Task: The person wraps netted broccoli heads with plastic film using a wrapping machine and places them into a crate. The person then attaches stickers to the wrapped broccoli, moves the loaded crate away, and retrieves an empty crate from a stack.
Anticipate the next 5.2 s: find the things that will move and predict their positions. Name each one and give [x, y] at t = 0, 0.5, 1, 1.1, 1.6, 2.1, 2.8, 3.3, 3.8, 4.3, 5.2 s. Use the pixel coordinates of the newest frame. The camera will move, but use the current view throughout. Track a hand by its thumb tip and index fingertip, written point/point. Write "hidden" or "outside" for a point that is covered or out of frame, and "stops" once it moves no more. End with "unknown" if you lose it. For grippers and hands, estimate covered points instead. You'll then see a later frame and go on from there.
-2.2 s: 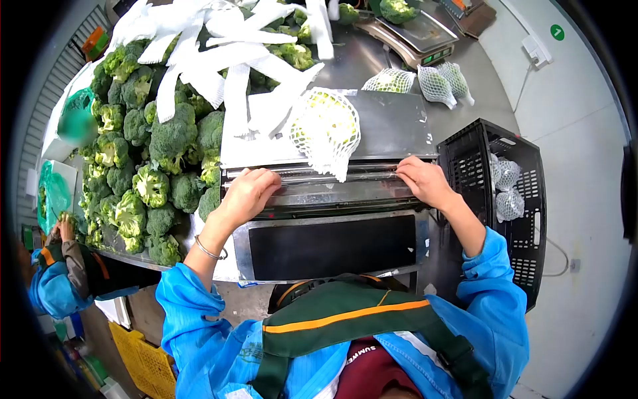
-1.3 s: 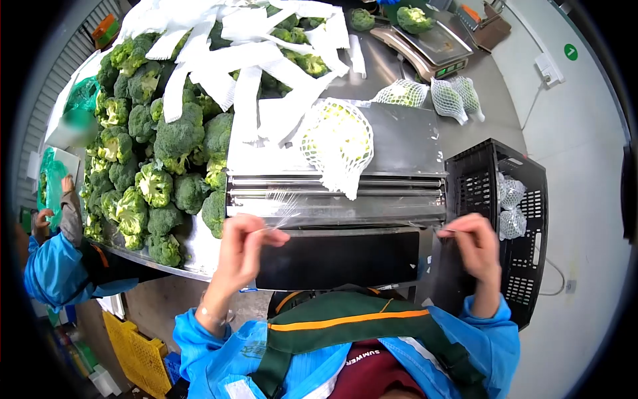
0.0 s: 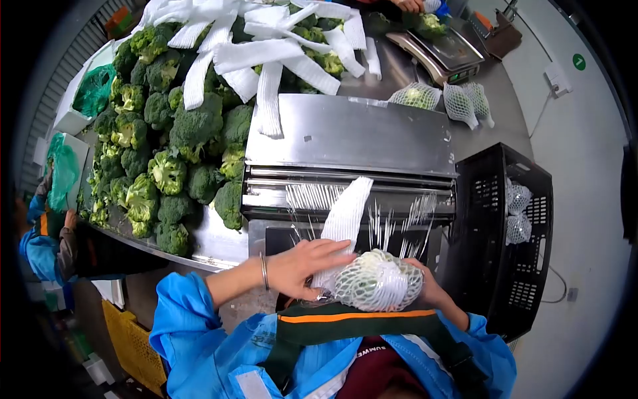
netted broccoli head: [377, 281] [387, 274] [367, 275] [365, 273] [340, 297] [377, 312] [500, 228] [503, 223] [516, 224] stops
netted broccoli head: [416, 97] [416, 97] [416, 97] [416, 97] [416, 97] [416, 97] [424, 103] [435, 85] [388, 136] [388, 127] [381, 128]
white foam net sleeve: [344, 217] [297, 139] [329, 130] [329, 130] [329, 130] hidden hidden hidden hidden hidden hidden
clear plastic film: [369, 221] [330, 237] [328, 255] hidden hidden hidden hidden hidden hidden hidden [360, 201]
left hand: [322, 293]/[352, 254] [237, 137]/[244, 130] [328, 279]/[329, 270] [325, 276]/[324, 278] [288, 285]/[293, 291] [377, 272]/[385, 283] [433, 107]/[423, 84] [436, 95]/[441, 68] [341, 142]/[371, 97] [286, 72]/[282, 58] [293, 193]/[276, 188]
right hand: [396, 295]/[393, 265] [409, 294]/[400, 281] [400, 284]/[378, 284] [406, 287]/[388, 285] [392, 291]/[385, 297] [446, 305]/[414, 286] [513, 229]/[509, 234] [492, 232]/[515, 227] [481, 188]/[486, 162] [399, 168]/[404, 147] [432, 196]/[443, 199]

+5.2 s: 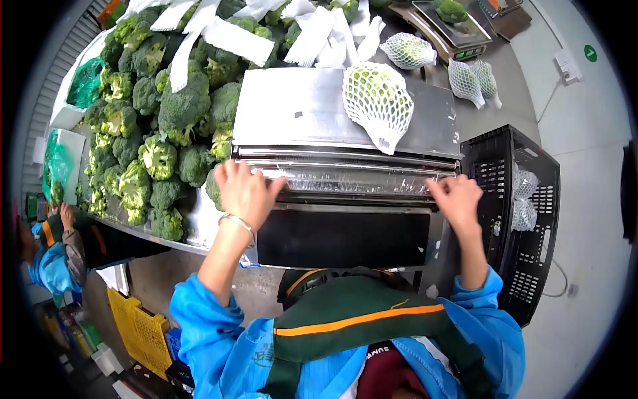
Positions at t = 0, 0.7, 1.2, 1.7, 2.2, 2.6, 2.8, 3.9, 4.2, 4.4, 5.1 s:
netted broccoli head: [378, 103] [378, 103] [390, 209] [370, 251] [347, 296] [476, 301] [540, 256] [501, 213] hidden hidden hidden
netted broccoli head: [408, 51] [408, 51] [408, 51] [408, 51] [408, 51] [408, 51] [408, 51] [407, 98] [347, 107] stops
clear plastic film: [354, 183] [374, 107] [381, 169] [330, 232] hidden hidden hidden hidden hidden [355, 183] [356, 164]
left hand: [281, 174]/[263, 170] [312, 80]/[339, 63] [356, 232]/[353, 171] [301, 242]/[305, 250] [334, 286]/[337, 285] [473, 287]/[486, 256] [473, 210]/[480, 188] [430, 120]/[470, 106] [331, 166]/[363, 123] [272, 174]/[276, 151] [292, 163]/[294, 158]
right hand: [434, 179]/[446, 182] [440, 97]/[433, 79] [416, 235]/[416, 182] [424, 267]/[415, 272] [382, 292]/[376, 289] [510, 287]/[498, 269] [551, 262]/[542, 244] [513, 214]/[517, 207] [509, 159]/[508, 142] [434, 168]/[432, 161] [426, 169]/[425, 163]

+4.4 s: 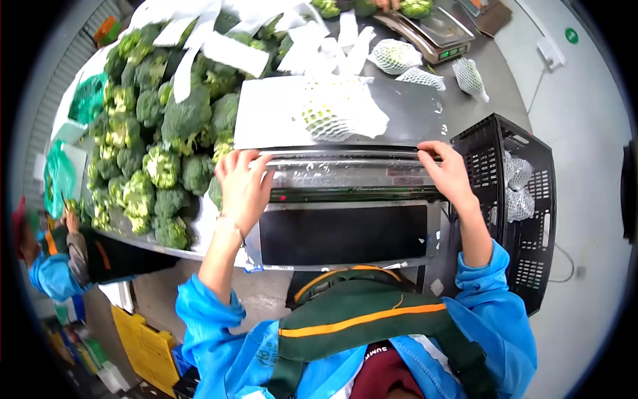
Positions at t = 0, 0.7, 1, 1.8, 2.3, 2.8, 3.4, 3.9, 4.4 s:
netted broccoli head: [339, 108] [339, 108] [339, 108] [339, 108] [339, 108] [339, 108] [339, 108] [362, 131] [364, 258]
clear plastic film: [349, 174] [350, 158] [356, 156] [360, 157] [359, 158] [359, 158] [348, 63] [353, 156] [347, 202]
left hand: [272, 170]/[275, 147] [290, 160]/[291, 156] [288, 163]/[289, 160] [290, 162]/[291, 160] [290, 161]/[289, 160] [289, 158]/[289, 157] [232, 55]/[252, 36] [324, 144]/[332, 94] [303, 274]/[313, 264]
right hand: [422, 155]/[420, 149] [416, 159]/[415, 154] [431, 166]/[422, 160] [425, 164]/[424, 160] [426, 166]/[424, 162] [424, 157]/[427, 155] [463, 60]/[451, 45] [381, 148]/[379, 110] [407, 274]/[397, 272]

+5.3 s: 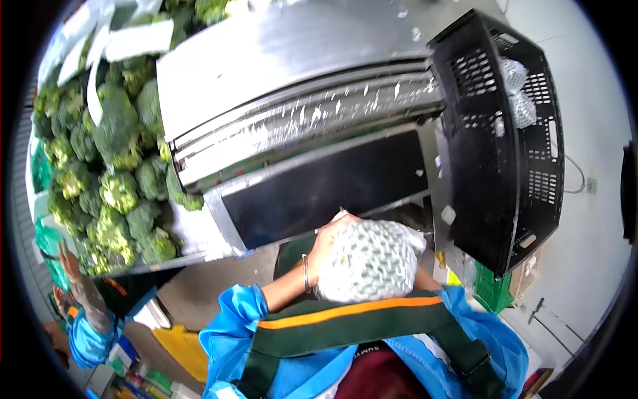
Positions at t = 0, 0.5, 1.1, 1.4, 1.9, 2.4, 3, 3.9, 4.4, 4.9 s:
netted broccoli head: [369, 259] [561, 160] [519, 145] [525, 144] stops
netted broccoli head: outside outside outside outside [245, 29] [245, 29] [285, 41] [341, 193] [356, 253] [540, 222]
clear plastic film: hidden hidden hidden hidden [292, 127] [263, 128] [279, 66] [282, 196] hidden hidden
left hand: [361, 239]/[361, 233] outside outside outside [213, 125]/[187, 124] [134, 193]/[142, 220] [229, 74]/[221, 22] [252, 215]/[265, 223] [335, 249]/[335, 245] [516, 210]/[531, 159]
right hand: [412, 237]/[402, 241] [572, 177]/[559, 157] [535, 152]/[531, 162] [591, 140]/[584, 130] [403, 109]/[405, 102] [473, 82]/[477, 89] [317, 56]/[305, 43] [427, 194]/[414, 206] [369, 235]/[357, 238] [564, 219]/[540, 189]

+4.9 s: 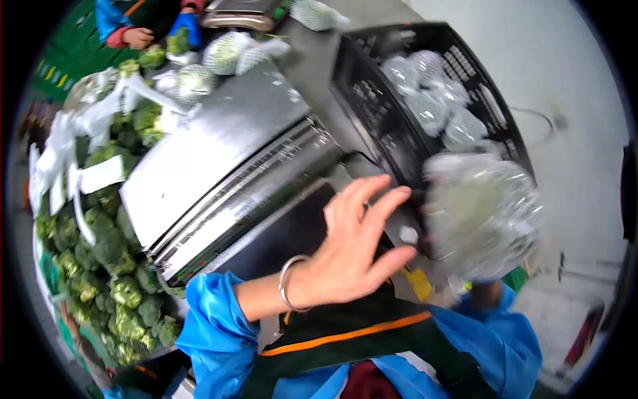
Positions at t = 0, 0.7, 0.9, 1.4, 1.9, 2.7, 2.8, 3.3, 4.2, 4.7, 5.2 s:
netted broccoli head: [481, 214] [444, 155] [443, 151] hidden hidden hidden hidden hidden hidden hidden hidden
netted broccoli head: [261, 54] [259, 61] [232, 36] [191, 156] [188, 154] [189, 164] [189, 164] [189, 164] [246, 240] [272, 262] [314, 298]
clear plastic film: hidden hidden hidden hidden hidden [220, 214] [220, 213] [146, 235] [202, 228] [288, 237] hidden
left hand: [390, 241]/[384, 185] [261, 55]/[253, 42] [217, 35]/[215, 32] [158, 199]/[143, 190] [180, 205]/[158, 188] [174, 255]/[174, 237] [174, 250]/[174, 238] [101, 281]/[107, 277] [204, 286]/[187, 236] [205, 301]/[219, 300] [283, 295]/[294, 292]
right hand: [503, 202]/[459, 185] [459, 144]/[447, 142] [457, 140]/[443, 139] [315, 127]/[311, 111] [206, 181]/[219, 138] [281, 157]/[260, 161] [275, 157]/[263, 159] [249, 130]/[244, 135] [269, 230]/[252, 200] [326, 239]/[322, 247] [313, 286]/[313, 280]

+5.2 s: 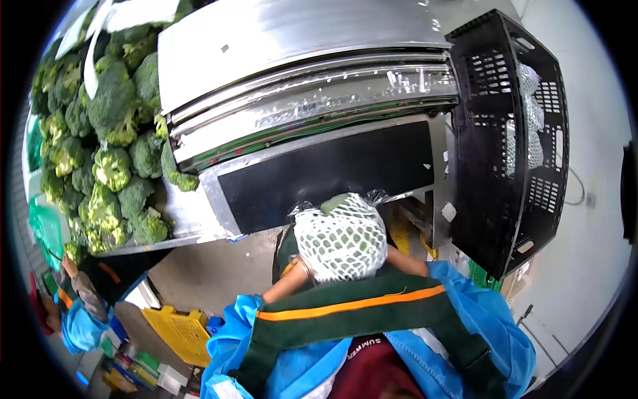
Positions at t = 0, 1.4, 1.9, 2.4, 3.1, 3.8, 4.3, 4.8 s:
netted broccoli head: [340, 238] [500, 158] [495, 156] hidden hidden hidden hidden hidden
netted broccoli head: hidden outside outside outside outside outside [344, 107] [357, 211]
clear plastic film: hidden hidden hidden [369, 87] [304, 97] [291, 19] [324, 77] [311, 178]
left hand: [314, 224]/[327, 225] outside outside [318, 58]/outside [207, 110]/[199, 125] [196, 42]/outside [290, 169]/[280, 74] [292, 256]/[300, 255]
right hand: [360, 227]/[357, 219] [503, 143]/[504, 137] [508, 147]/[508, 144] [438, 110]/[437, 85] [402, 80]/[418, 82] outside [385, 161]/[355, 112] [426, 206]/[415, 210]

